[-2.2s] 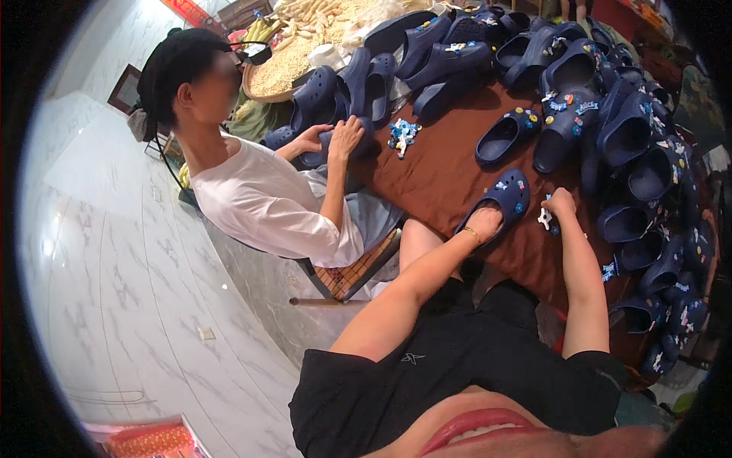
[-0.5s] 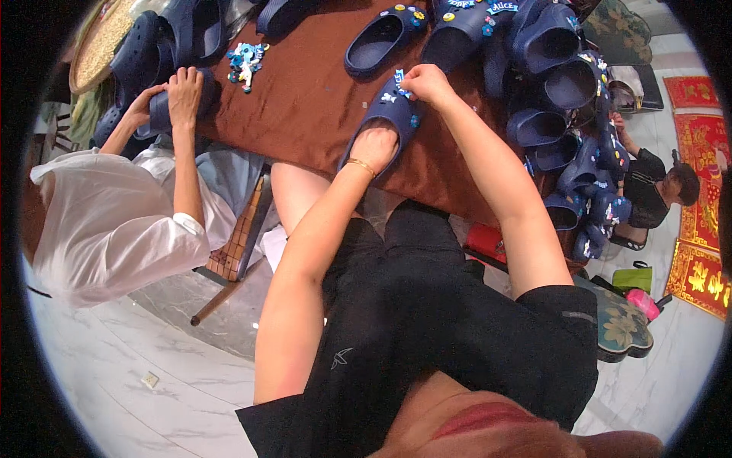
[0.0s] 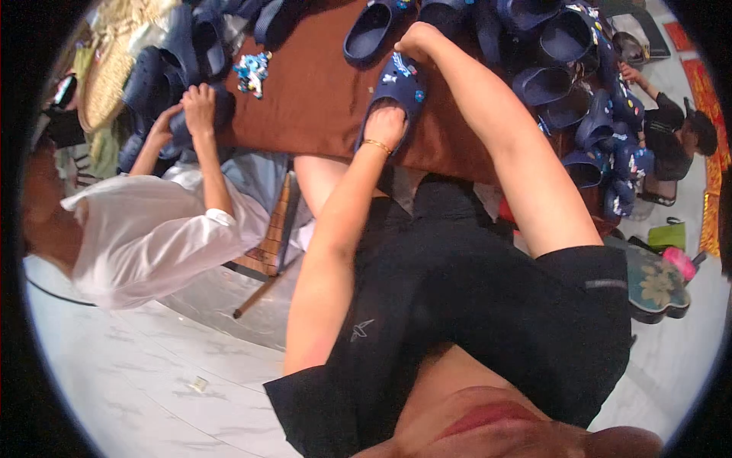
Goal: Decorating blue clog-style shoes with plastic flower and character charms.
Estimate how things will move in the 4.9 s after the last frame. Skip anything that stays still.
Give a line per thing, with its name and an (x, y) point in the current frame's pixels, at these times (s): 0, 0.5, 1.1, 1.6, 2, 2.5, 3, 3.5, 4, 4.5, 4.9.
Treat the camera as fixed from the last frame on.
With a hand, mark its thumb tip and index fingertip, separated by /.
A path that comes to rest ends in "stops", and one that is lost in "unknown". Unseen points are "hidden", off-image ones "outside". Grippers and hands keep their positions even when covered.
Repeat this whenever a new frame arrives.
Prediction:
navy clog with charms: (396, 94) (382, 95) (377, 98) (376, 106) (382, 96) (381, 98) (378, 100) (383, 97) (384, 97) (390, 100) (381, 99)
blue flower charm: (456, 106) (456, 106) (456, 106) hidden hidden hidden hidden hidden hidden hidden (338, 52)
left hand: (402, 122)/(397, 122) (385, 119)/(379, 118) (380, 124)/(375, 124) (379, 133)/(376, 133) (389, 121)/(384, 122) (390, 119)/(384, 122) (386, 123)/(381, 124) (392, 119)/(386, 121) (394, 119)/(388, 119) (397, 122)/(392, 124) (392, 124)/(386, 126)
right hand: (399, 58)/(413, 54) (473, 76)/(474, 72) (434, 75)/(433, 72) (393, 97)/(408, 99) (415, 80)/(426, 80) (452, 98)/(459, 93) (451, 99)/(454, 93) (460, 106)/(460, 101) (395, 38)/(372, 15) unknown

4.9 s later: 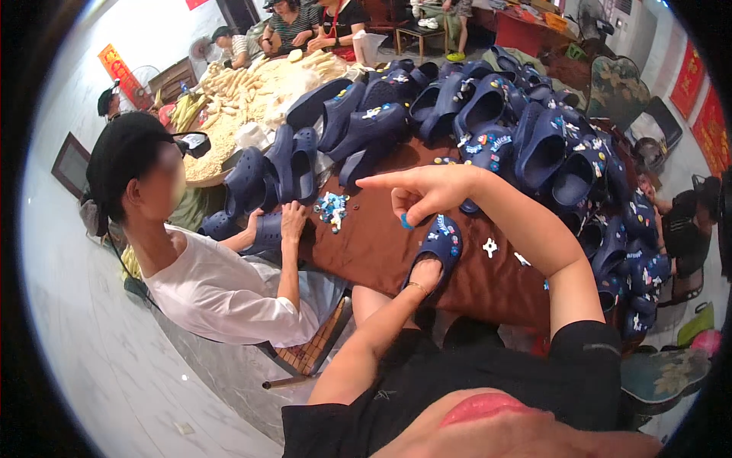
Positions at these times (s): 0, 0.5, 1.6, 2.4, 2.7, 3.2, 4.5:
blue flower charm: (406, 221) (563, 336) (456, 264) (444, 250) (449, 259) (452, 254) hidden
right hand: (409, 224)/(358, 185) (571, 342)/(526, 370) (458, 265)/(451, 256) (446, 261)/(447, 247) (450, 266)/(449, 259) (456, 254)/(457, 250) (448, 266)/(449, 262)

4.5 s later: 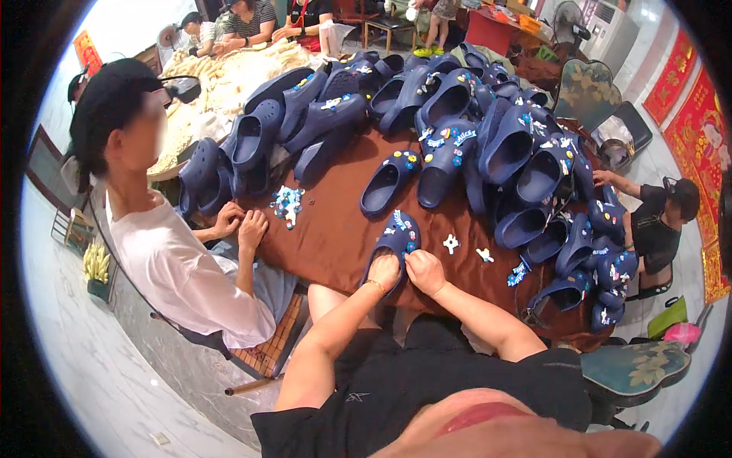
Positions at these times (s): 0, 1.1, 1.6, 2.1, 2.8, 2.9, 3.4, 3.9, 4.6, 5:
navy clog with charms: (395, 243) (395, 245) (396, 244) (394, 244) (394, 247) (391, 258) stops
left hand: (398, 267)/(395, 267) (399, 265)/(394, 265) (400, 265)/(394, 265) (398, 264)/(393, 265) (389, 266)/(390, 260) (368, 260)/(368, 253) (346, 315)/(321, 297) (348, 238)/(374, 235) (292, 203)/(322, 186) (323, 206)/(351, 198)
right hand: (409, 262)/(409, 259) (413, 278)/(412, 256) (407, 285)/(414, 257) (407, 286)/(412, 258) (409, 275)/(410, 250) (411, 275)/(413, 251) (412, 281)/(413, 263) (465, 212)/(447, 210) (490, 208)/(463, 200) (505, 453)/outside

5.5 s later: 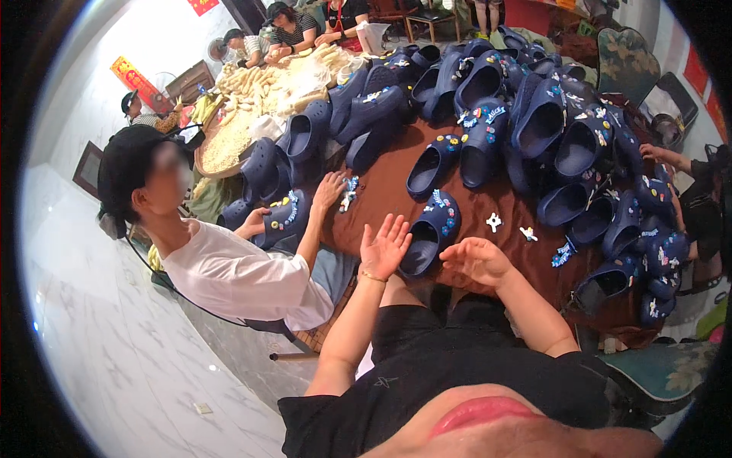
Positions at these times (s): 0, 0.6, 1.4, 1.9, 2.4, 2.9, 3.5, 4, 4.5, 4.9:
navy clog with charms: (431, 232) (431, 232) (431, 232) (437, 228) (419, 178) (413, 164) (407, 149) stops
navy clog with charms: (539, 117) (539, 117) (539, 117) (539, 117) (539, 117) (539, 117) (539, 117) (534, 134) (457, 213) (454, 220)
left hand: (368, 225)/(392, 216) (370, 231)/(394, 222) (409, 237)/(410, 229) (432, 271)/(426, 253) (413, 227)/(406, 216) (407, 71)/(339, 30) (440, 307)/(446, 292) (447, 269)/(444, 242) (443, 249)/(433, 216) (433, 265)/(433, 229)
right hand: (470, 247)/(459, 251) (470, 244)/(464, 245) (483, 250)/(478, 251) (476, 255)/(471, 256) (470, 247)/(467, 248) (477, 248)/(472, 248) (539, 157)/(537, 164) (525, 178)/(528, 171) (466, 260)/(471, 251) (455, 231)/(471, 229)

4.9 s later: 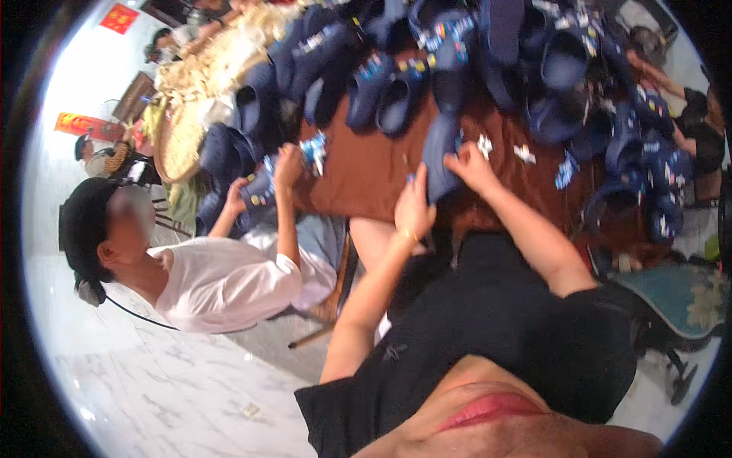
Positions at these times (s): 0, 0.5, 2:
left hand: (428, 206)/(419, 167) (438, 206)/(428, 166) (444, 204)/(434, 164)
right hand: (445, 163)/(462, 156) (460, 152)/(462, 155) (478, 157)/(473, 158)

